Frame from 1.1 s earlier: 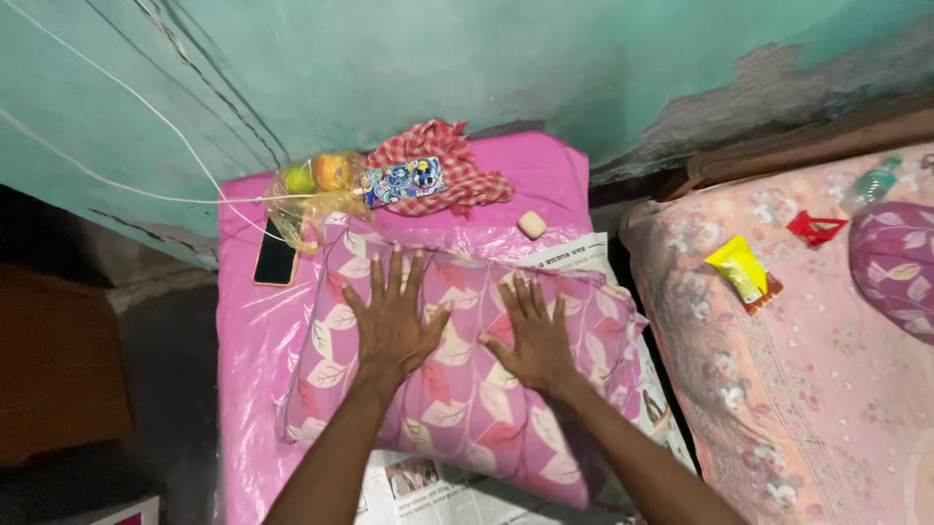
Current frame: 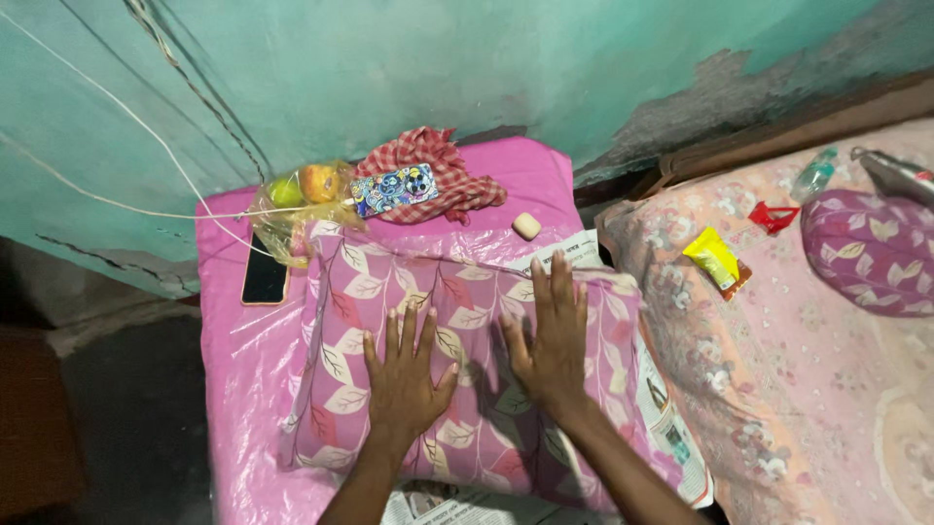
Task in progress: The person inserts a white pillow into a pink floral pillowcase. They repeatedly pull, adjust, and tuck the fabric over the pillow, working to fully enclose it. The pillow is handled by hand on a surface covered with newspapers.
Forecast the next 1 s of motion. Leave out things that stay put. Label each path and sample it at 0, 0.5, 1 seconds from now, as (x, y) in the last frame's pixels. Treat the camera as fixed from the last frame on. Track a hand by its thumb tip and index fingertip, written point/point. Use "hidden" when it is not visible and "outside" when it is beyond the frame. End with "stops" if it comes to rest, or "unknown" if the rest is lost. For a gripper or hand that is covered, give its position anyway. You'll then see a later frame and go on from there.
pillow in pink leaf-patterned pillowcase: (470, 372) (468, 370) (651, 371)
left hand: (460, 357)/(430, 298) (377, 326)/(317, 311) (590, 246)/(525, 217)
right hand: (509, 322)/(542, 272) (578, 362)/(625, 351) (829, 359)/(839, 356)

